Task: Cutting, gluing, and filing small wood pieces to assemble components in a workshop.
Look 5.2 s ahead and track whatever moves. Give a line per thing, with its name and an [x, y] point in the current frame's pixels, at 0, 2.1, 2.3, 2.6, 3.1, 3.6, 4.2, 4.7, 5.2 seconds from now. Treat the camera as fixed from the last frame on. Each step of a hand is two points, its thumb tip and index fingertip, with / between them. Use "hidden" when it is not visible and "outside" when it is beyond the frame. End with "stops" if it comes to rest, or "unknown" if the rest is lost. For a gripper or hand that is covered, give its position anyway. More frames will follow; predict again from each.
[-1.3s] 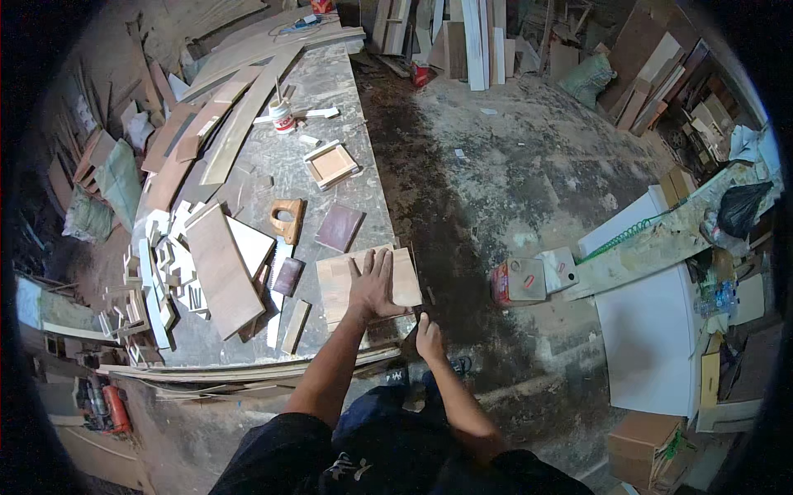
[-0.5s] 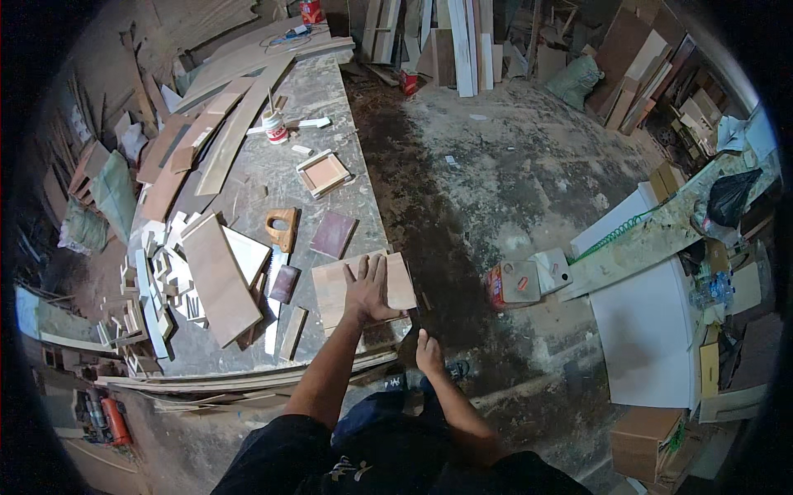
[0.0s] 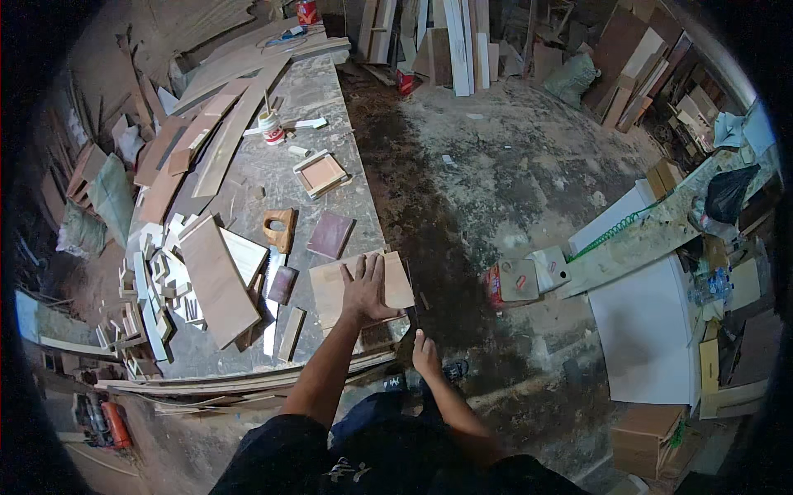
rectangular plywood panel: hidden [354, 292] [356, 290] [356, 288] [351, 280] [360, 292] [348, 305] [329, 309] [317, 319]
long metal file with black handle: [413, 314] hidden hidden [472, 325] [431, 248] [387, 217] [353, 232] [335, 223] [339, 211]
right hand: [416, 334]/[418, 347] [478, 394]/[483, 398] [491, 390]/[494, 398] [475, 348]/[473, 360] [426, 286]/[429, 293] [388, 259]/[383, 258] [369, 270]/[371, 272] [351, 268]/[356, 271] [350, 256]/[354, 265]

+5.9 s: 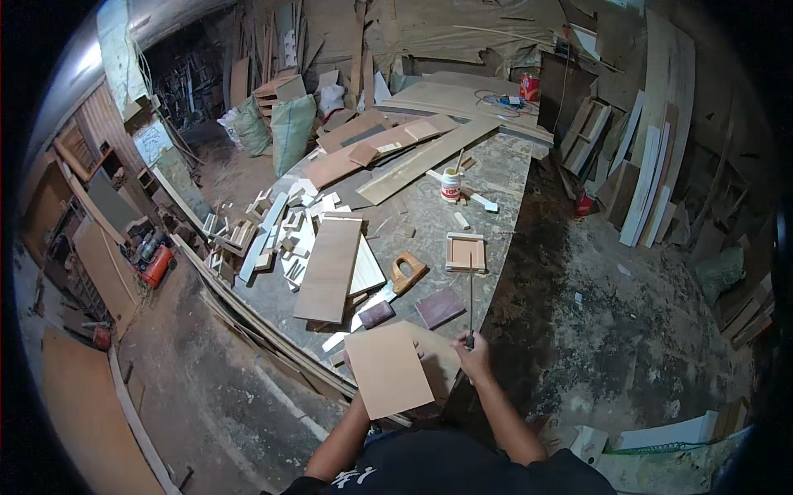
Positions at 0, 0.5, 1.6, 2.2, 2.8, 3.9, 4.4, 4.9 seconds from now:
rectangular plywood panel: [388, 370] [393, 359] [422, 363] [422, 380] [414, 390] [409, 395] [416, 377] [420, 375]
long metal file with black handle: [471, 307] [454, 301] [472, 326] [462, 325] [455, 323] [451, 373] [469, 364] [473, 363]
left hand: [371, 350]/[398, 347] [367, 340]/[396, 340] [399, 352]/[399, 363] [390, 392]/[391, 389] [385, 408]/[389, 409] [376, 392]/[371, 390] [386, 373]/[380, 373] [391, 370]/[383, 367]
right hand: [455, 344]/[459, 339] [447, 337]/[447, 339] [452, 364]/[459, 362] [453, 348]/[457, 347] [461, 352]/[463, 350] [451, 404]/[451, 408] [458, 393]/[458, 396] [459, 389]/[459, 392]

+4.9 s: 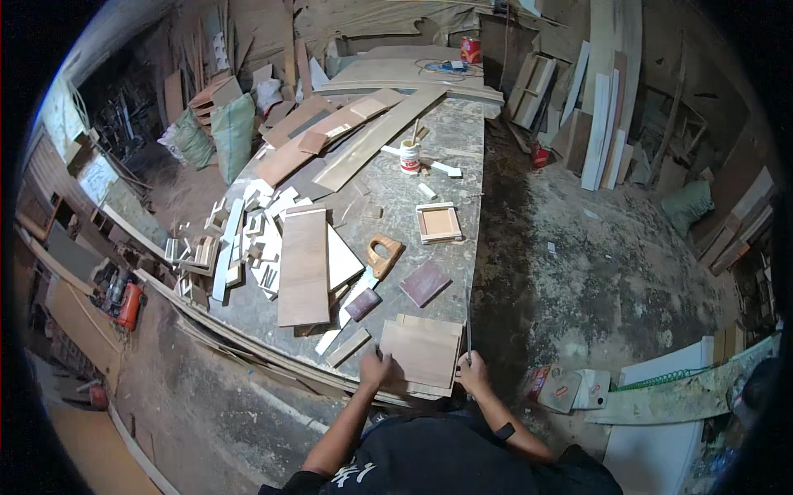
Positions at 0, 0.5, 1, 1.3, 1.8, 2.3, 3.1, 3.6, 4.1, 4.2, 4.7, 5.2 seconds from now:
rectangular plywood panel: [419, 354] [400, 338] [400, 366] [408, 383] [432, 356] [434, 354] stops
long metal file with black handle: [468, 330] [494, 326] [467, 332] [473, 348] [487, 367] [474, 380] [487, 367] [473, 362] [468, 373] stops
left hand: [389, 355]/[380, 354] [376, 321]/[369, 308] [407, 338]/[399, 335] [424, 349]/[416, 342] [435, 380]/[443, 337] [439, 385]/[456, 336] [455, 355]/[445, 324] stops
right hand: [461, 359]/[462, 362] [481, 356]/[482, 357] [445, 368]/[451, 360] [447, 374]/[455, 377] [468, 371]/[473, 373] [459, 385]/[463, 384] [472, 383]/[470, 373] [462, 385]/[466, 378] [451, 388]/[463, 380] [453, 388]/[464, 380] [455, 389]/[464, 378] [459, 389]/[469, 376]

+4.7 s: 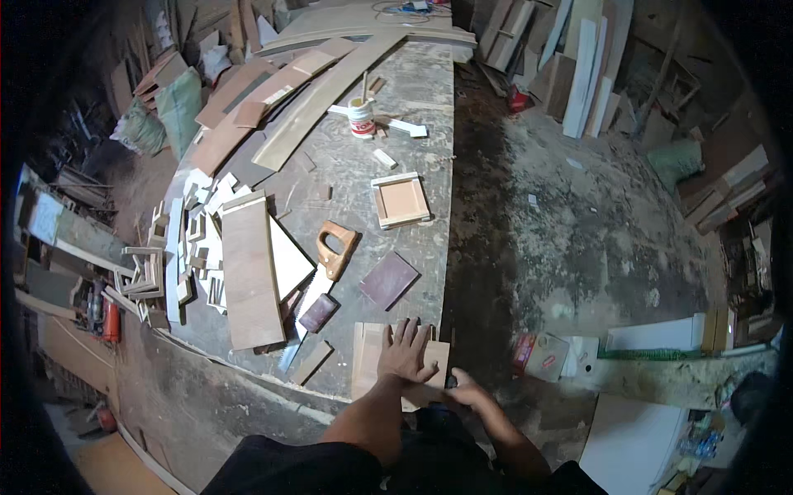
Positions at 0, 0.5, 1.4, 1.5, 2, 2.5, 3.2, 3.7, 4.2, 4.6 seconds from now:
rectangular plywood panel: [413, 370] [414, 371] [372, 370] [382, 359] [363, 345] stops
long metal file with black handle: [451, 372] [453, 372] [413, 350] [438, 342] [554, 293] [410, 286] [316, 219] [332, 209] [339, 203] [339, 203]
small square wooden tray frame: [400, 200] [400, 200] [400, 200] [400, 200] [400, 200] [400, 200] [397, 211] [400, 207] [404, 202] [416, 166]
left hand: [435, 363]/[424, 323] [436, 364]/[426, 325] [410, 397]/[386, 361] [409, 392]/[389, 358] [408, 373]/[380, 344] [429, 290]/[432, 291] [328, 238]/[319, 249] [375, 219]/[356, 221] [376, 210]/[374, 223] [387, 181]/[386, 193]
right hand: [436, 391]/[445, 374] [441, 385]/[451, 369] [423, 372]/[424, 354] [448, 366]/[449, 348] [558, 324]/[554, 306] [457, 302]/[437, 276] [419, 211]/[417, 206] [421, 212]/[420, 220] [426, 206]/[425, 212] [431, 177]/[433, 178]

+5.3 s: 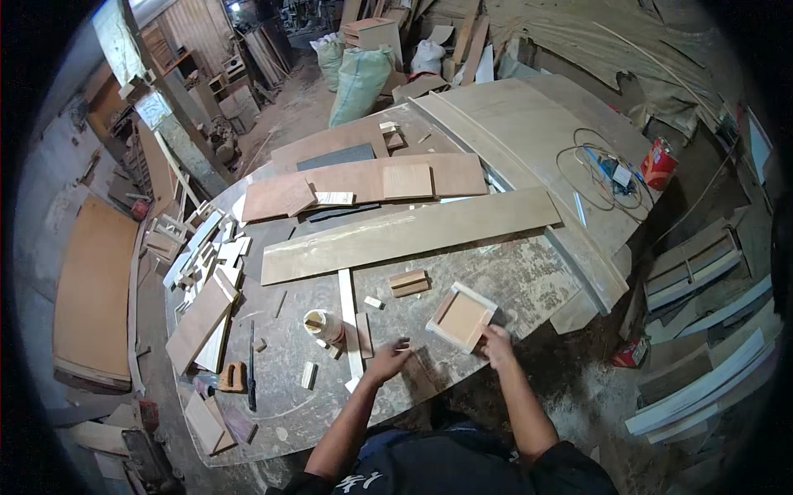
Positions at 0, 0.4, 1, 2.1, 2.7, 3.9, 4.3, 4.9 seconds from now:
small square wooden tray frame: [461, 317] [474, 292] stops
small ridged wooden block assembly: [409, 283] [409, 283] [409, 283] [402, 310] [357, 379] [290, 448] [283, 450] [284, 449]
left hand: [415, 350]/[410, 341] [427, 365]/[409, 328] [430, 368]/[416, 328] [422, 360]/[411, 328] [353, 389]/[361, 373] [296, 458]/[295, 435] stops
right hand: [485, 327]/[482, 329] [493, 295]/[490, 298] [462, 263]/[463, 257] [406, 324]/[408, 300] [369, 382]/[370, 368] [302, 436]/[305, 429] [294, 439]/[299, 434] [295, 438]/[302, 434]

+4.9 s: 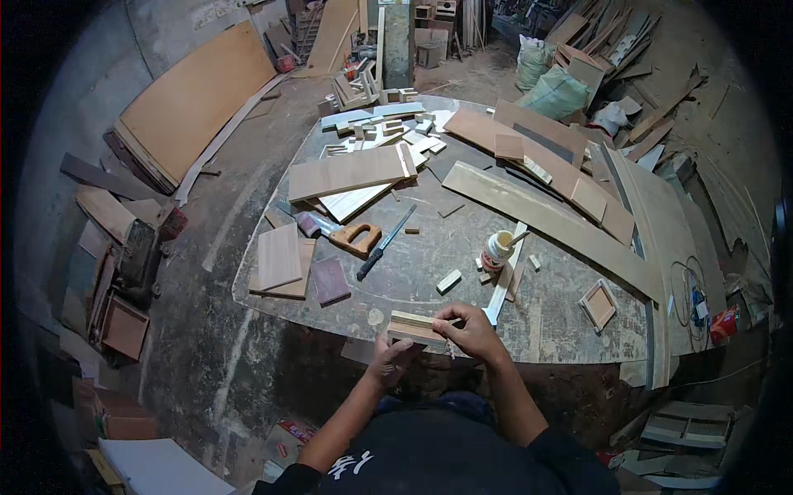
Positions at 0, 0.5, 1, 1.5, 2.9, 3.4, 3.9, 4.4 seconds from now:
small ridged wooden block assembly: [416, 328] [421, 330] [421, 331] [417, 326] [416, 324] [419, 326] [420, 332] [469, 336]
left hand: [409, 342]/[412, 323] [421, 346]/[407, 318] [423, 349]/[415, 312] [419, 347]/[414, 313] [404, 350]/[404, 316] [403, 352]/[407, 316] [418, 351]/[409, 315] [439, 350]/[438, 336]
right hand: [437, 324]/[439, 324] [440, 328]/[440, 319] [440, 334]/[432, 318] [435, 333]/[430, 318] [451, 319]/[437, 307] [443, 324]/[433, 315] [432, 340]/[427, 318] [478, 342]/[485, 333]

